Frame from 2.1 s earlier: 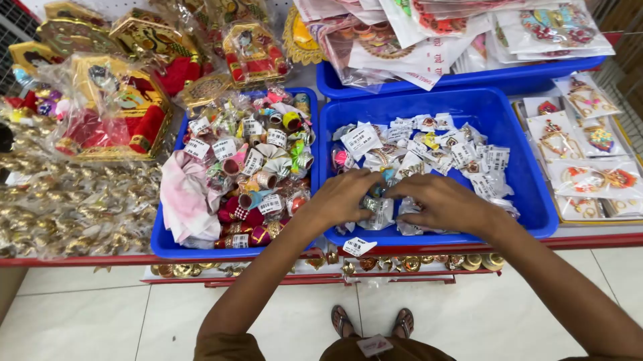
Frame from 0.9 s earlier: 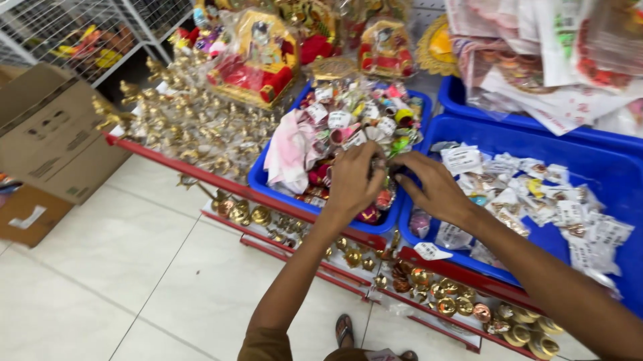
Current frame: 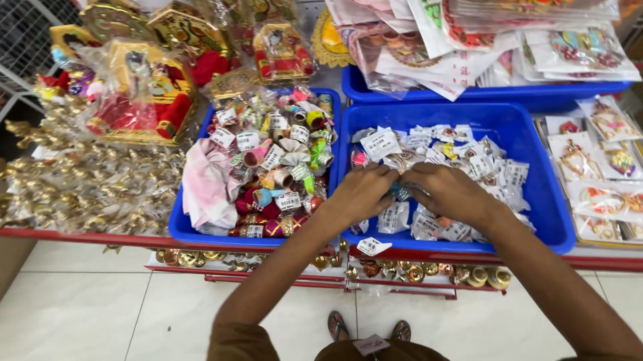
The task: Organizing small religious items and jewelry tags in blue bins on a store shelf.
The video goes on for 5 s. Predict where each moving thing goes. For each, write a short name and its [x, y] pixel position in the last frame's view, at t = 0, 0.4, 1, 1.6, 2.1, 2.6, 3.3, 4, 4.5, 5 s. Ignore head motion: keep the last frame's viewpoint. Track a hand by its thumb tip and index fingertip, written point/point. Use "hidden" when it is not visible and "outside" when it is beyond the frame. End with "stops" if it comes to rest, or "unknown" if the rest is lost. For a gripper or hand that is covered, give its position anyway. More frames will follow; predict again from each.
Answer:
blue striped miniature turban: [400, 190] [396, 189] [401, 169] [344, 131] [312, 146] [284, 158] stops
pink miniature turban: hidden hidden hidden hidden hidden hidden [379, 178] [388, 164] [350, 149] [274, 148]
left hand: [391, 200]/[393, 179] [397, 201]/[385, 175] [394, 181]/[395, 159] [336, 151]/[330, 132] [280, 162]/[271, 153] [338, 164]/[331, 134] [380, 185]/[383, 151] [382, 180]/[390, 156] [342, 159]/[343, 145] [267, 165]/[253, 142]
right hand: [413, 196]/[404, 182] [406, 197]/[400, 177] [404, 178]/[401, 156] [350, 153]/[340, 127] [301, 167]/[288, 150] [344, 162]/[338, 142] [387, 193]/[380, 170] [389, 171]/[401, 155] [354, 159]/[351, 139] [272, 153]/[263, 136]

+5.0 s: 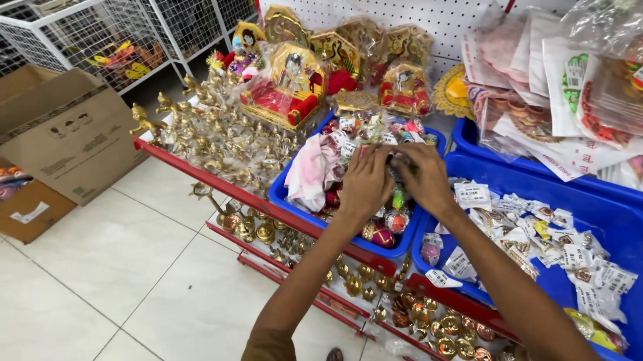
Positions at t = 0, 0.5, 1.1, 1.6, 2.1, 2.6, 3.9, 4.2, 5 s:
pink miniature turban: [392, 160] [365, 161] stops
pink and gold miniature turban: hidden hidden [455, 223] [467, 223] [475, 194] [365, 191] [356, 199] stops
peach miniature turban: hidden hidden hidden hidden hidden hidden [539, 283] [559, 269] [528, 198]
left hand: [388, 171]/[387, 147] [445, 189]/[452, 171] [442, 212]/[457, 202] [463, 228]/[471, 207] [467, 187]/[480, 178] [357, 187]/[364, 179] [531, 296]/[558, 255] [539, 275]/[567, 249] [519, 192]/[527, 181]
right hand: [395, 163]/[395, 146] [449, 191]/[451, 174] [468, 227]/[463, 214] [474, 234]/[475, 221] [476, 197]/[480, 175] [375, 205]/[372, 185] [556, 295]/[549, 272] [564, 285]/[566, 258] [540, 213]/[542, 200]

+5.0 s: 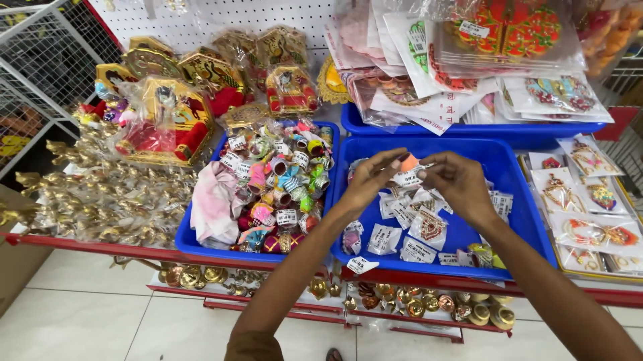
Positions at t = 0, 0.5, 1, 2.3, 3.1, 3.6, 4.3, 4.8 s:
peach miniature turban: [408, 165] [411, 162] [384, 152] [270, 154] stops
yellow-green miniature turban in plastic: [485, 256] [485, 256] [485, 256] [485, 256] [476, 217] [452, 189] [327, 132] [301, 155]
left hand: [398, 163]/[405, 150] [399, 176]/[405, 169] [376, 170]/[367, 150] [453, 209]/[453, 168] [478, 239]/[481, 198] [463, 204]/[461, 184] [327, 151]/[321, 130] [293, 163]/[272, 139]
right hand: [422, 175]/[422, 163] [425, 174]/[419, 166] [394, 159]/[395, 151] [460, 198]/[458, 179] [480, 236]/[473, 203] [458, 214]/[463, 187] [339, 141]/[335, 126] [304, 158]/[297, 149]

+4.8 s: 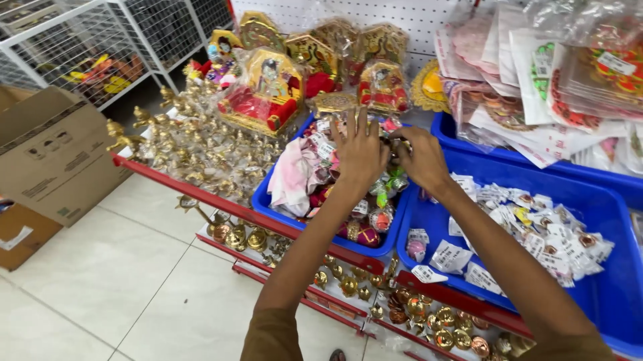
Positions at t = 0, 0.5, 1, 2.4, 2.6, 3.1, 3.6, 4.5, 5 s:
yellow-green miniature turban in plastic: [390, 143] [407, 141] [407, 141] hidden hidden hidden hidden hidden hidden
hot pink and silver miniature turban in plastic: [445, 189] [453, 188] [462, 186] [381, 116] [336, 119] [333, 125] [331, 130] stops
pale pink miniature turban in plastic: [417, 246] [417, 246] [417, 246] [417, 246] [417, 246] [417, 246] [417, 246] [479, 224] [488, 221]
left hand: [385, 147]/[373, 119] [454, 179]/[469, 156] [450, 194]/[471, 166] [365, 118]/[373, 99] [321, 121]/[325, 109] [366, 136]/[356, 104] [483, 239]/[497, 206] [478, 237]/[500, 218] [483, 234]/[496, 200]
right hand: [398, 146]/[394, 135] [484, 174]/[482, 160] [478, 194]/[471, 170] [385, 131]/[384, 103] [341, 126]/[331, 107] [370, 131]/[365, 105] [510, 226]/[506, 212] [527, 227]/[518, 220] [505, 227]/[506, 200]

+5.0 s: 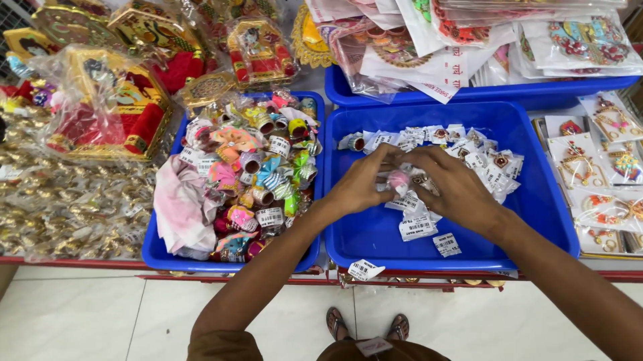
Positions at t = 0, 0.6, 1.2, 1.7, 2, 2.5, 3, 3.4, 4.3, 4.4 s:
pale pink miniature turban in plastic: [399, 182] [390, 157] [240, 114] stops
pink and orange miniature turban: hidden hidden hidden hidden hidden hidden hidden [477, 190] [473, 183] [481, 177]
left hand: [399, 196]/[400, 156] [384, 161]/[385, 145] [221, 136]/[201, 104] [236, 129]/[198, 96] [355, 161]/[347, 116] [486, 225]/[485, 199] [472, 220]/[479, 206] [474, 200]/[486, 188] [462, 195]/[472, 185] [470, 205]/[483, 183]
right hand: [414, 188]/[404, 161] [397, 173]/[393, 147] [239, 128]/[217, 105] [249, 130]/[221, 97] [372, 149]/[361, 119] [502, 224]/[499, 205] [503, 217]/[499, 205] [498, 206]/[500, 195] [475, 205]/[488, 193] [479, 198]/[497, 189]

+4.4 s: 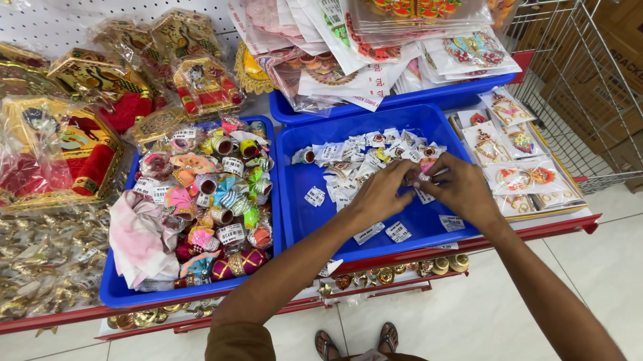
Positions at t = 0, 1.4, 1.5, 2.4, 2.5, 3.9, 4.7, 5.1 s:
pink and orange miniature turban: [423, 170] [192, 157] [165, 164] [165, 164] [165, 164] [165, 164] hidden hidden
red-orange miniature turban: hidden hidden hidden [401, 191] [401, 188] [398, 160] [136, 176] [130, 193]
left hand: [411, 190]/[417, 170] [162, 195]/[144, 175] [196, 185]/[171, 160] [393, 204]/[388, 184] [392, 196]/[391, 182] [391, 180]/[396, 162] [156, 191]/[143, 176] [154, 204]/[129, 185]
right hand: [419, 185]/[433, 175] [182, 186]/[161, 172] [201, 182]/[181, 159] [404, 205]/[400, 188] [404, 203]/[400, 182] [404, 179]/[407, 166] [173, 183]/[156, 171] [163, 198]/[143, 187]

